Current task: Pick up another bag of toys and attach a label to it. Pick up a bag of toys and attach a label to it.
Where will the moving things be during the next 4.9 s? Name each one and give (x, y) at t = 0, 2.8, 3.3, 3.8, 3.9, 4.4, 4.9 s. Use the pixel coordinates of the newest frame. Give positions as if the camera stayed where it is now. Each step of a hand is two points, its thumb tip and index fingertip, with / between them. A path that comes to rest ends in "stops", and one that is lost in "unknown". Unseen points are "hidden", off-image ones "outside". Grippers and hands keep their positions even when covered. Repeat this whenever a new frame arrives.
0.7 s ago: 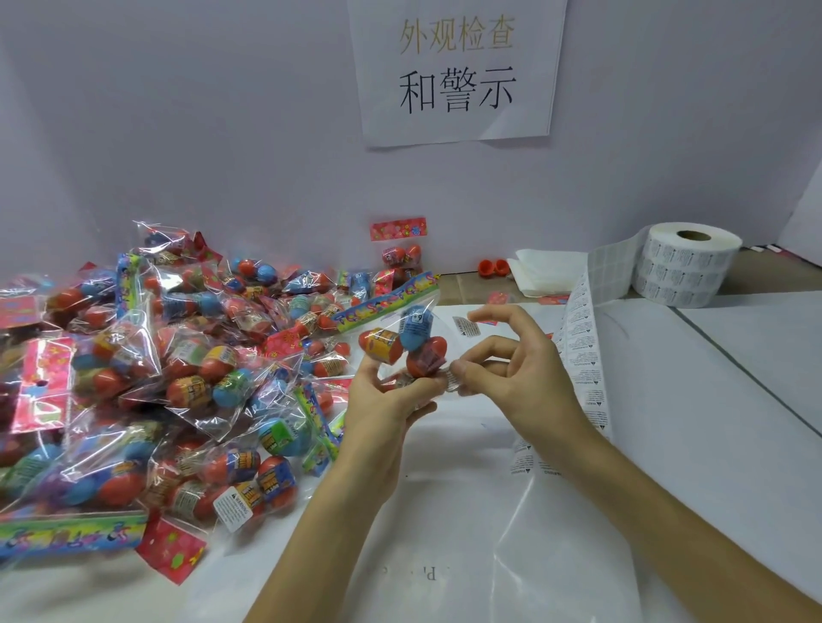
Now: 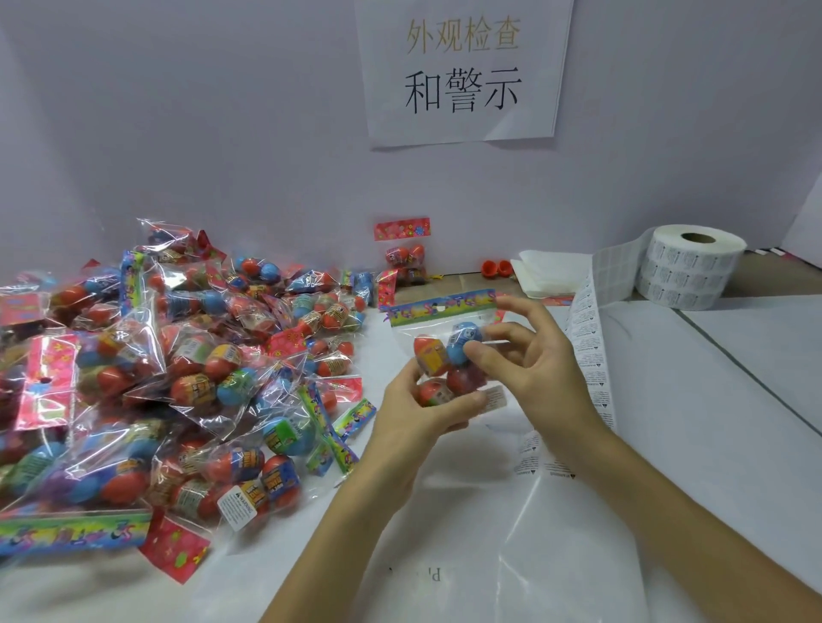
bag of red toy eggs with red header: (406, 251) (406, 251) (406, 251) (406, 251) (394, 253) (421, 282) (490, 403)
small white warning label: (495, 312) (643, 274) (413, 222) (376, 199) (378, 212) (410, 211) (527, 260)
left hand: (495, 399)/(465, 354) (455, 377)/(470, 384) (416, 370)/(431, 370) (429, 376)/(440, 379) (429, 376)/(441, 378) (405, 373)/(417, 374) (480, 364)/(489, 369)
right hand: (464, 343)/(490, 299) (652, 302)/(646, 270) (416, 293)/(412, 216) (397, 258)/(381, 197) (402, 253)/(384, 208) (440, 249)/(414, 211) (503, 329)/(531, 258)

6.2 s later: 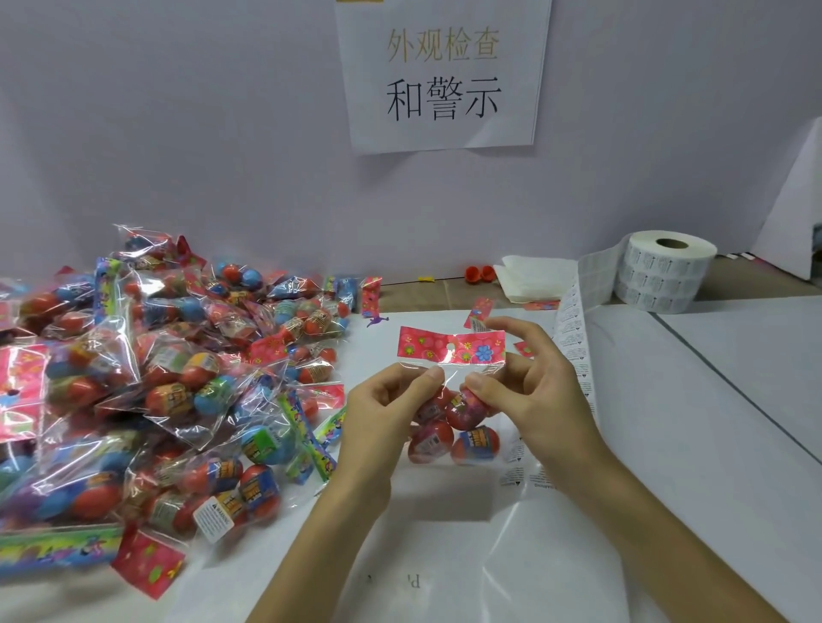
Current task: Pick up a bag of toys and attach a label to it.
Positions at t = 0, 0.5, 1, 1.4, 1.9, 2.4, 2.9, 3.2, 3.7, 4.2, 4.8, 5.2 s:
bag of red toy eggs with red header: (452, 405) (457, 387) (396, 360) (380, 356) (372, 356) (390, 352) (397, 354) (393, 352) (408, 353) (417, 354) (413, 354) (419, 358)
small white warning label: (480, 326) (491, 315) (467, 327) (420, 360) (407, 358) (437, 371) (437, 389) (456, 383) (462, 378) (468, 373) (462, 374) (461, 378)
left hand: (441, 367)/(446, 379) (479, 399)/(474, 388) (410, 360)/(412, 348) (397, 359)/(398, 346) (397, 362)/(387, 344) (416, 360)/(400, 349) (421, 362)/(403, 349) (415, 365)/(406, 351) (443, 373)/(417, 354) (452, 377)/(424, 355) (438, 371)/(427, 352) (437, 369)/(437, 348)
right hand: (465, 375)/(483, 321) (475, 361)/(498, 311) (513, 333)/(470, 330) (470, 368)/(424, 357) (450, 385)/(412, 348) (450, 383)/(470, 351) (441, 399)/(450, 401) (447, 385)/(469, 383) (454, 381)/(476, 381) (459, 376)/(481, 379) (471, 353)/(488, 345) (473, 361)/(470, 375)

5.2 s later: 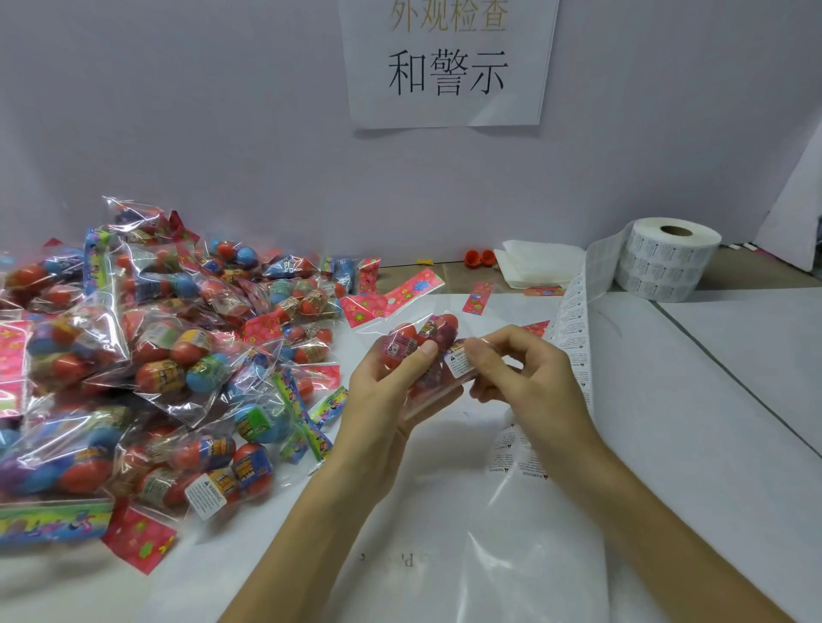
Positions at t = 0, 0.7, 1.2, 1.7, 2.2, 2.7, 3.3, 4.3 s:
small white warning label: (460, 360) (460, 361) (447, 359) (449, 358) (452, 364) (453, 369) (456, 368) (456, 382)
left hand: (436, 350)/(435, 330) (470, 367)/(441, 329) (432, 352)/(427, 330) (434, 348)/(429, 328) (437, 351)/(432, 329) (442, 353)/(435, 333) (449, 351)/(434, 330) (450, 365)/(430, 334)
right hand: (472, 342)/(469, 357) (468, 345)/(465, 355) (451, 366)/(454, 350) (442, 376)/(453, 348) (448, 366)/(459, 354) (455, 356)/(462, 360) (464, 349)/(465, 362) (456, 365)/(468, 372)

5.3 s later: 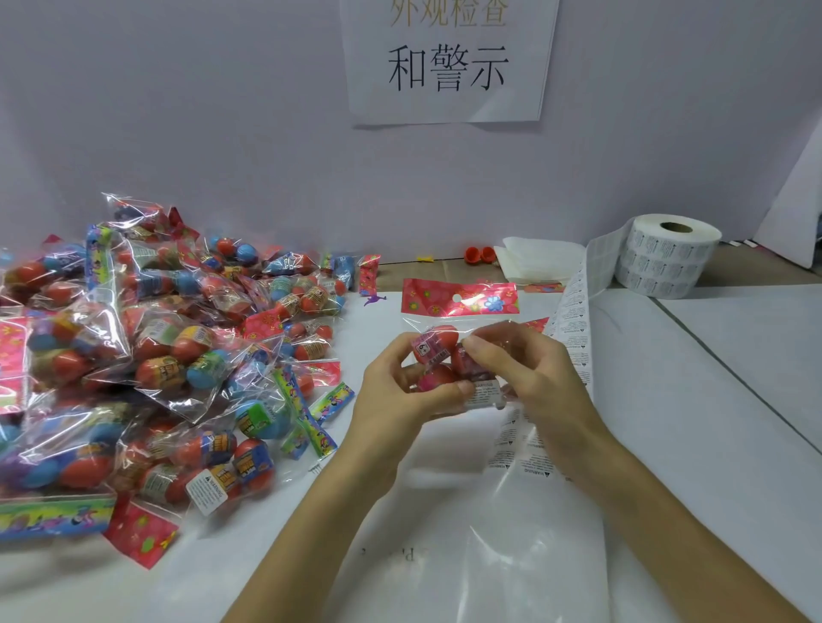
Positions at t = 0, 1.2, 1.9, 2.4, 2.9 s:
bag of red toy eggs with red header: (457, 347) (428, 325) (425, 319) (467, 355) (458, 364)
small white warning label: (483, 393) (467, 357) (464, 355) (480, 364) (495, 374)
left hand: (471, 391)/(451, 342) (457, 369)/(430, 322) (449, 357)/(434, 324) (421, 329)/(433, 328) (444, 367)/(452, 339)
right hand: (465, 342)/(464, 340) (484, 321)/(465, 316) (479, 343)/(472, 321) (499, 337)/(514, 290) (488, 326)/(467, 331)

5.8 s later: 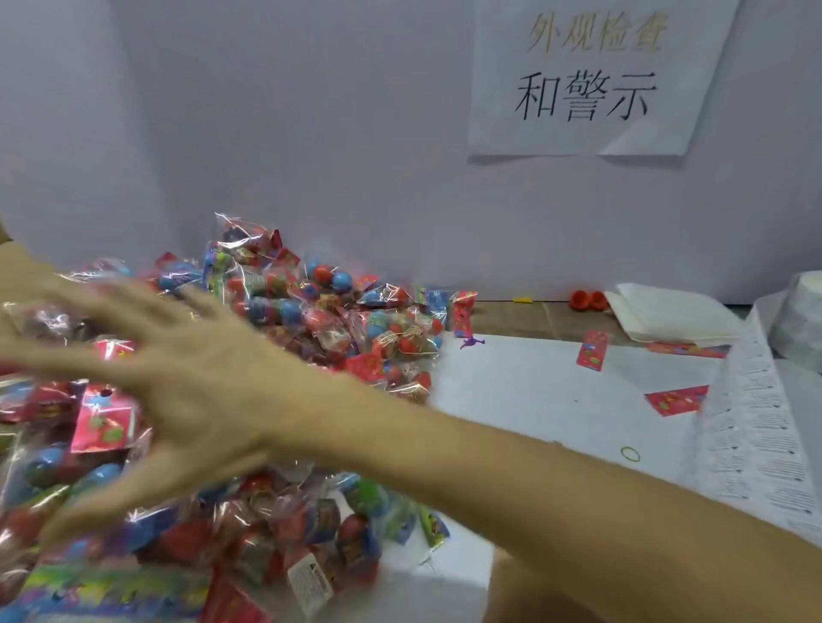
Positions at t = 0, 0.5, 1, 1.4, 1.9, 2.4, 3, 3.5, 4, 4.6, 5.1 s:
toy egg bag with blue-green header: hidden hidden hidden (691, 367) (658, 471) (692, 485) (722, 519) (653, 508) (669, 527) (755, 466) (641, 463)
bunch of bagged toy eggs: (344, 366) (388, 360) (447, 352) (513, 343) stops

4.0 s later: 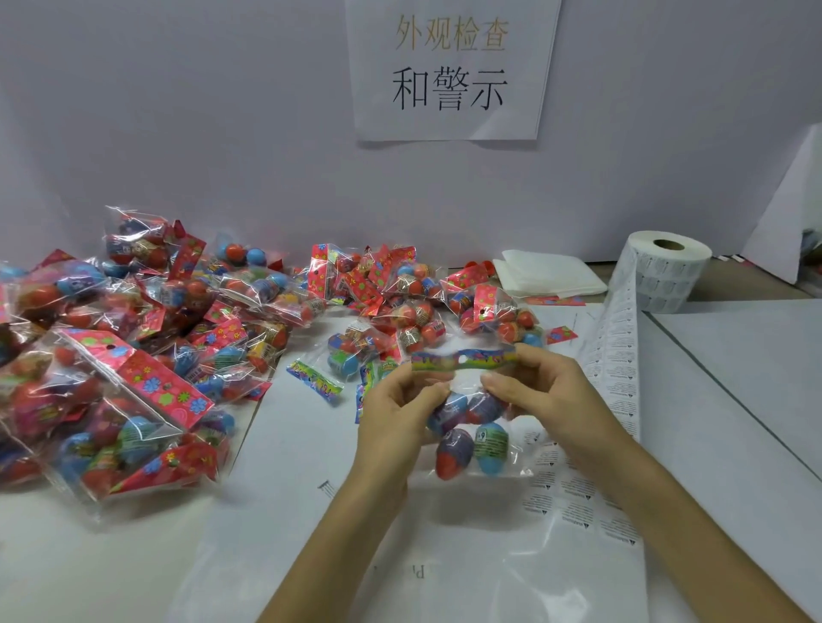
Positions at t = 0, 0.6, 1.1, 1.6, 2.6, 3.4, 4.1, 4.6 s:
toy egg bag with blue-green header: (467, 414) (510, 363) (455, 375) (473, 394) (408, 385) stops
strip of white labels: (614, 379) (614, 379) (614, 379) (614, 379) (528, 457) (506, 454) (508, 465) (512, 471)
left hand: (442, 390)/(452, 386) (460, 365)/(430, 334) (463, 382)/(457, 363) (471, 383)/(470, 388) (505, 439)/(501, 408) (485, 405)/(473, 395) (486, 409)/(486, 410) (481, 412)/(488, 419)
right hand: (484, 379)/(476, 369) (496, 350)/(510, 345) (495, 350)/(491, 336) (487, 372)/(490, 370) (496, 394)/(484, 407) (490, 414)/(470, 407) (500, 421)/(500, 422) (504, 430)/(507, 428)

